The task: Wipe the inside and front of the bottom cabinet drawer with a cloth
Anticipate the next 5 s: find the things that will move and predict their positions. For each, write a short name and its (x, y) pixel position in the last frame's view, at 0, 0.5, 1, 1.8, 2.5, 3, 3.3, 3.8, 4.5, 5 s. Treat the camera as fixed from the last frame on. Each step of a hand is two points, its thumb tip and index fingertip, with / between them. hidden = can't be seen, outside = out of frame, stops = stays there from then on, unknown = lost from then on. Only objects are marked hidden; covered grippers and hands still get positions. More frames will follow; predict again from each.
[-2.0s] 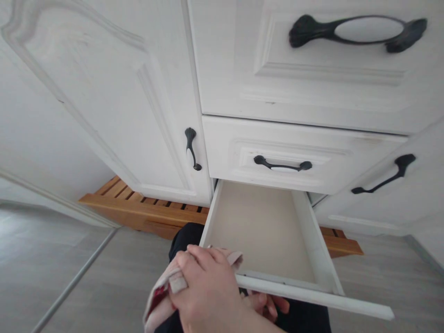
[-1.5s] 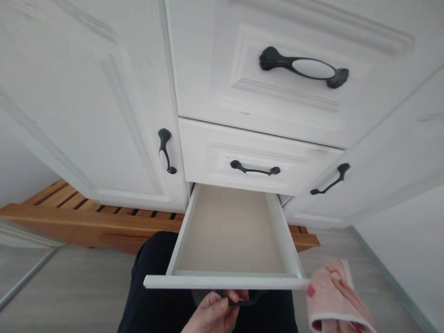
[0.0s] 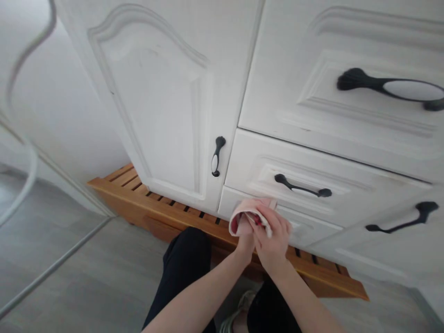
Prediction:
pink cloth with red pattern: (250, 213) (216, 213) (227, 198) (276, 221) (291, 248) (228, 221) (244, 220) (278, 231) (278, 242) (215, 216)
right hand: (256, 220)/(256, 207) (211, 215)/(210, 214) (213, 207)/(210, 201) (281, 225)/(269, 218) (295, 250)/(288, 248) (227, 223)/(227, 221) (243, 226)/(243, 226) (283, 235)/(280, 231) (284, 245)/(277, 236) (218, 219)/(214, 213)

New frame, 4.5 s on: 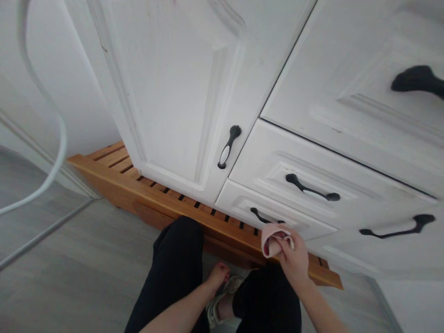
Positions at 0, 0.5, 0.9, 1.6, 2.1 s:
pink cloth with red pattern: (275, 238) (212, 208) (231, 218) (302, 248) (296, 237)
right hand: (281, 241)/(275, 232) (215, 211)/(211, 205) (232, 220)/(226, 213) (305, 248)/(294, 240) (298, 240)/(298, 230)

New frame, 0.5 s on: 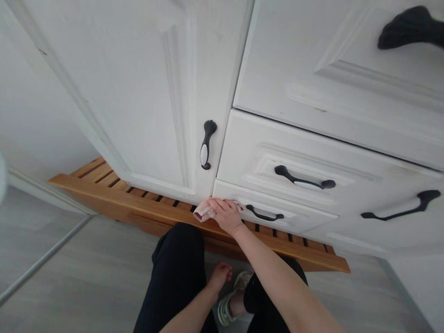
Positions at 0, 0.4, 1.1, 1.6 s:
pink cloth with red pattern: (208, 210) (229, 218) (305, 239) (298, 228)
right hand: (211, 213)/(207, 207) (230, 219)/(223, 213) (309, 239)/(297, 232) (300, 232)/(300, 222)

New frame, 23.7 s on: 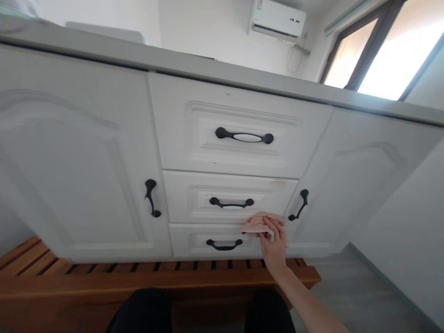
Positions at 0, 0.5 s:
pink cloth with red pattern: (261, 224) (171, 225)
right hand: (265, 233)/(263, 220) (158, 238)/(152, 230)

